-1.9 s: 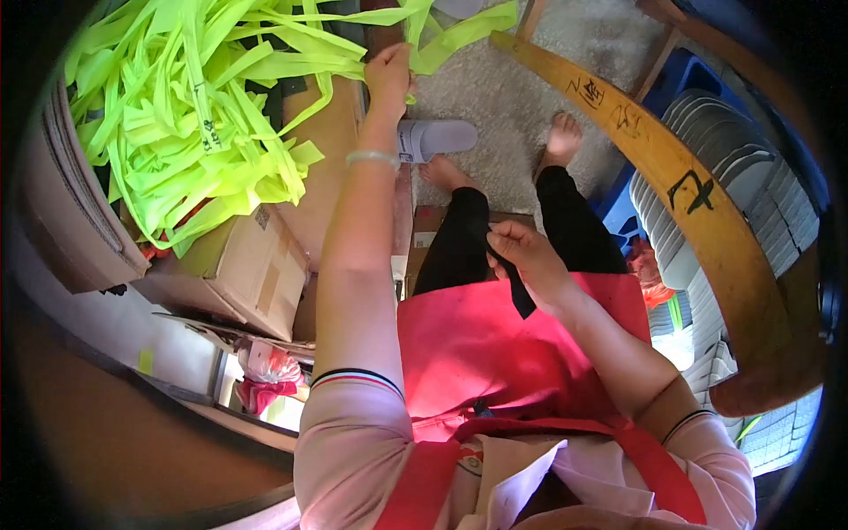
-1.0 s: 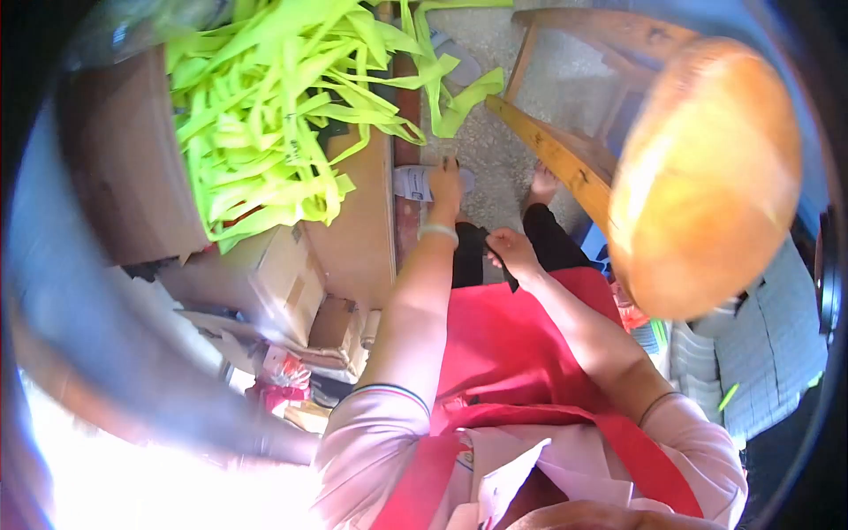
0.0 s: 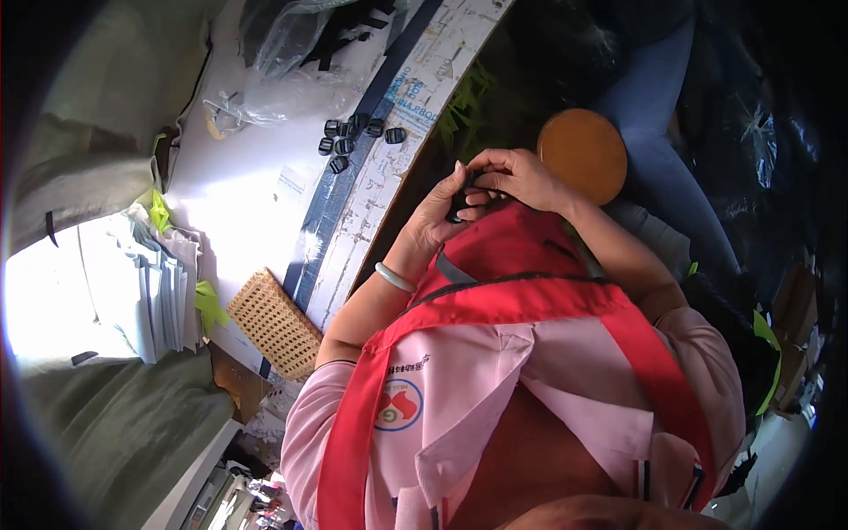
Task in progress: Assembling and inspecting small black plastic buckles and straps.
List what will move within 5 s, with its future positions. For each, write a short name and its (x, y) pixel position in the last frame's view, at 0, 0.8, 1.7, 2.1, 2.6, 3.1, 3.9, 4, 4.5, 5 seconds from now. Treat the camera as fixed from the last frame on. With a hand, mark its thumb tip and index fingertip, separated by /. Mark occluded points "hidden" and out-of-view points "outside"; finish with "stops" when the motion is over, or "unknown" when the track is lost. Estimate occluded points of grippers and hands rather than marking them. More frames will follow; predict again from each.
black webbing strap: (474, 180) (365, 160) (327, 203) (345, 149) (343, 181) (326, 220) (318, 245) (317, 247) hidden hidden
black plastic buckle: (452, 166) (353, 179) (290, 209) (308, 169) (325, 190) (304, 224) (335, 243) (336, 245) hidden hidden
left hand: (453, 162)/(475, 175) (354, 185)/(370, 203) (299, 218)/(294, 207) (316, 176)/(306, 169) (325, 194)/(334, 181) (306, 232)/(305, 222) (340, 258)/(326, 252) (340, 260)/(327, 254) (378, 356)/(366, 356) (312, 286)/(320, 265)
right hand: (478, 179)/(469, 175) (367, 173)/(366, 167) (292, 203)/(301, 210) (298, 149)/(308, 161) (322, 177)/(322, 181) (310, 218)/(322, 209) (305, 236)/(317, 234) (304, 235)/(314, 235) (357, 246)/(360, 243) (341, 276)/(337, 271)

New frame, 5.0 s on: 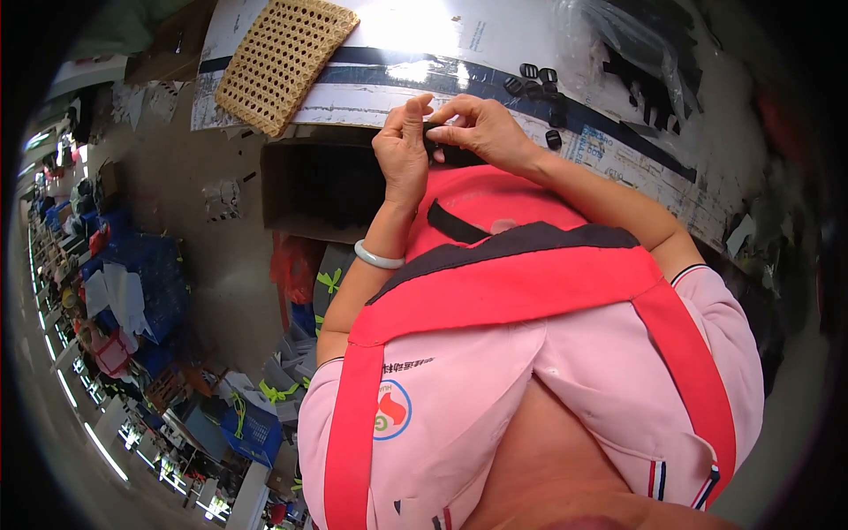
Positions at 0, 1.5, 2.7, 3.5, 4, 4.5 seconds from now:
black webbing strap: hidden (617, 122) (526, 142) (505, 119) (503, 117) (488, 101)
black plastic buckle: hidden (509, 121) (503, 98) (493, 111) (490, 102) (494, 112)
left hand: (414, 103)/(433, 102) (508, 124)/(517, 141) (500, 114)/(501, 100) (494, 122)/(501, 106) (481, 101)/(489, 101) (485, 118)/(488, 106)
right hand: (435, 133)/(432, 124) (623, 129)/(624, 123) (527, 103)/(520, 117) (509, 104)/(500, 103) (520, 101)/(513, 100) (504, 118)/(498, 95)

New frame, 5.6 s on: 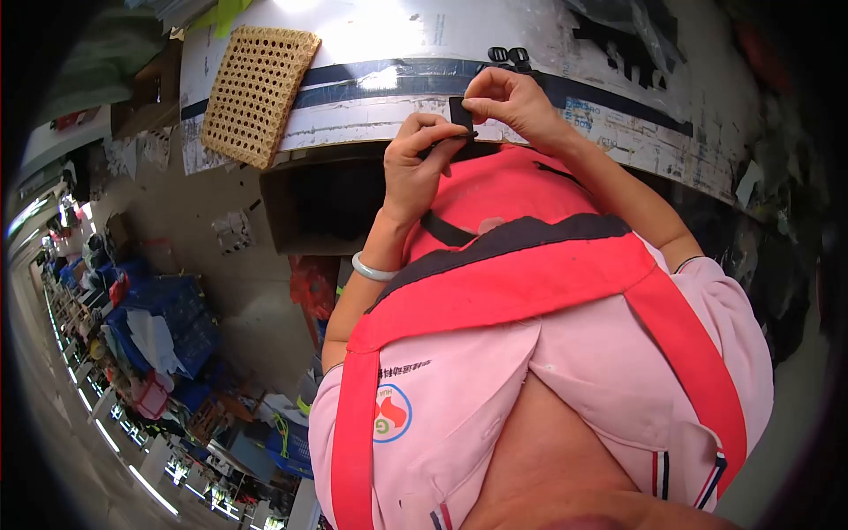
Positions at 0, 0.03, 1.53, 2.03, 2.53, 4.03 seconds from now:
clear plastic bag: (610, 33) (610, 33) (562, 58) (568, 39) (580, 47) (591, 37)
bunch of black straps: (620, 50) (620, 50) (572, 77) (592, 59) (628, 78) (628, 78)
left hand: (457, 143)/(463, 134) (450, 149)/(456, 140) (406, 158)/(402, 144) (429, 156)/(431, 144) (432, 151)/(434, 140) outside
right hand: (468, 103)/(470, 101) (464, 107)/(465, 104) (581, 77)/(584, 65) (614, 35)/(617, 27) (590, 101)/(587, 80) (633, 17)/(626, 9)

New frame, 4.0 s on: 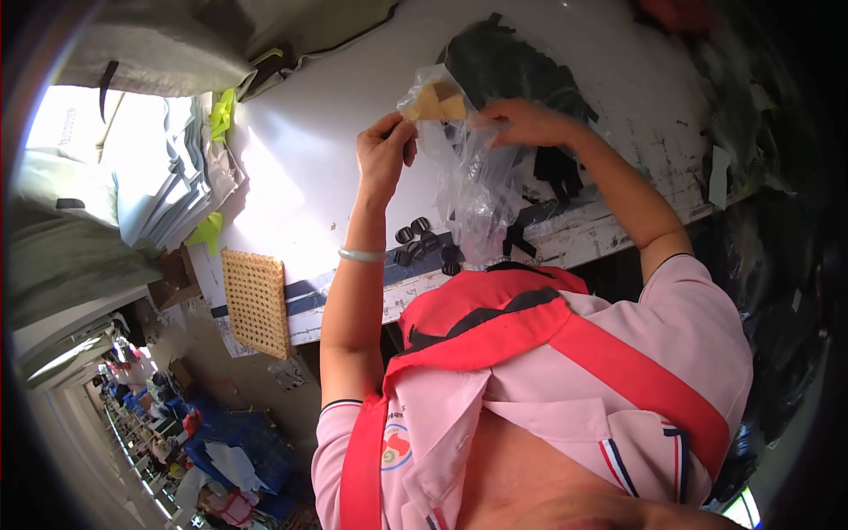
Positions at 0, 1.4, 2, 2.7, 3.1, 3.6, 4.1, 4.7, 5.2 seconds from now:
clear plastic bag: (474, 166) (469, 142) (442, 135) (459, 156) stops
bunch of black straps: (556, 166) (556, 166) (517, 159) stops
black webbing strap: hidden hidden hidden (520, 199) (484, 251) (411, 298) (395, 332) (389, 346) (384, 345)
left hand: (402, 123)/(409, 132) (357, 133)/(364, 135) (316, 111)/(323, 113) (429, 227)/(438, 218) (413, 270)/(429, 252) (407, 325)/(375, 283) (373, 332)/(373, 321) (369, 336)/(364, 328) (359, 337)/(372, 330)
right hand: (491, 130)/(483, 121) (432, 130)/(426, 125) (558, 145)/(554, 147) (529, 203)/(523, 194) (481, 261)/(472, 255) (397, 309)/(404, 302) (378, 319)/(386, 319) (366, 326)/(375, 332) (370, 338)/(372, 333)

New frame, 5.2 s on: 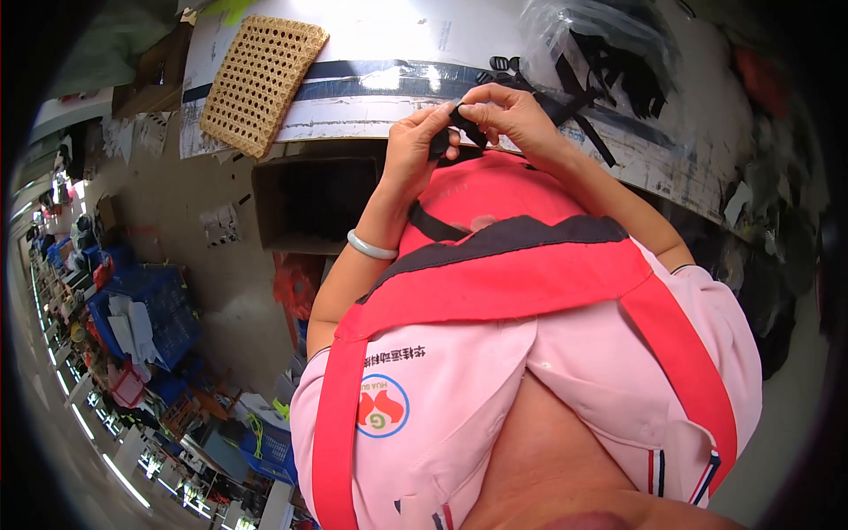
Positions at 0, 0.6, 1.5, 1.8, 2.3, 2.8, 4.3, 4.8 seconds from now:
black webbing strap: (470, 129) (463, 122) (463, 121) (459, 122) (453, 135) hidden hidden hidden
black plastic buckle: (453, 115) (455, 104) (478, 148) (484, 156) (473, 168) hidden hidden hidden
black webbing strap: (572, 109) (572, 109) (572, 109) (572, 109) (572, 109) (572, 109) (493, 134) (489, 134)
black plastic buckle: hidden hidden hidden hidden hidden (358, 200) (463, 108) (457, 103)
left hand: (443, 106)/(458, 108) (447, 113)/(450, 103) (458, 156)/(473, 148) (459, 165)/(480, 160) (447, 176)/(463, 170) (342, 176)/(341, 160) (460, 117)/(468, 125) (453, 117)/(452, 106)
right hand: (469, 106)/(465, 108) (466, 111)/(466, 106) (472, 96)/(465, 103) (472, 100)/(465, 106) (455, 111)/(455, 110) (422, 155)/(419, 156) (486, 116)/(485, 127) (478, 102)/(477, 117)

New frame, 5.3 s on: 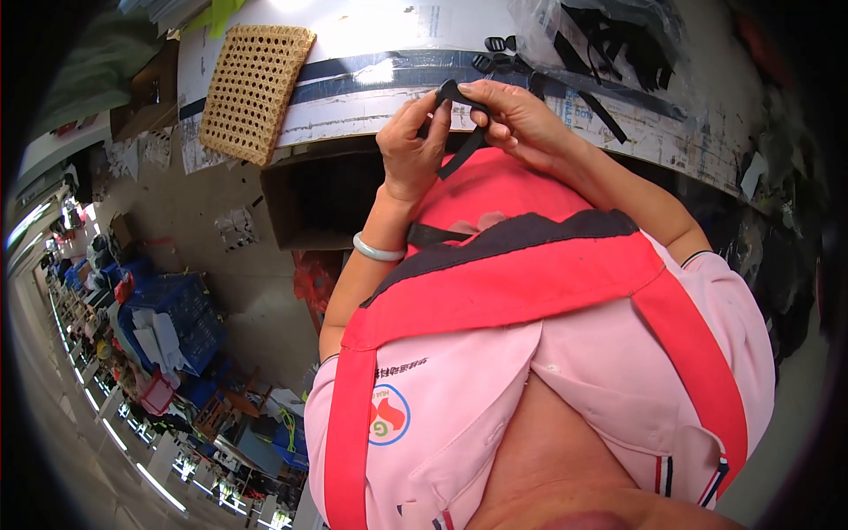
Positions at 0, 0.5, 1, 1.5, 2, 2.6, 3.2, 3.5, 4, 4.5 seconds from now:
black webbing strap: (477, 132) (449, 111) (460, 117) (450, 118) (441, 132) hidden hidden hidden hidden hidden
black plastic buckle: (447, 91) (438, 112) (448, 103) (453, 119) (444, 157) hidden hidden hidden hidden hidden
black webbing strap: (603, 117) (603, 117) (603, 117) (603, 117) (603, 117) (590, 104) (480, 134) (467, 124) (438, 108) (440, 110)
black plastic buckle: hidden hidden hidden hidden hidden (385, 156) (447, 111) (435, 107) (439, 120) (428, 107)
left hand: (446, 107)/(443, 94) (432, 107)/(444, 104) (439, 113)/(443, 103) (445, 131)/(448, 118) (428, 165)/(433, 156) (389, 161)/(387, 141) (458, 124)/(467, 118) (446, 118)/(455, 113) (439, 122)/(441, 104) (429, 107)/(438, 102)
right hand: (472, 88)/(468, 100) (463, 99)/(459, 101) (463, 117)/(475, 129) (464, 104)/(462, 112) (450, 119)/(449, 113) (591, 113)/(599, 107) (474, 118)/(477, 130) (464, 105)/(462, 119) (451, 104)/(449, 106) (459, 113)/(465, 117)

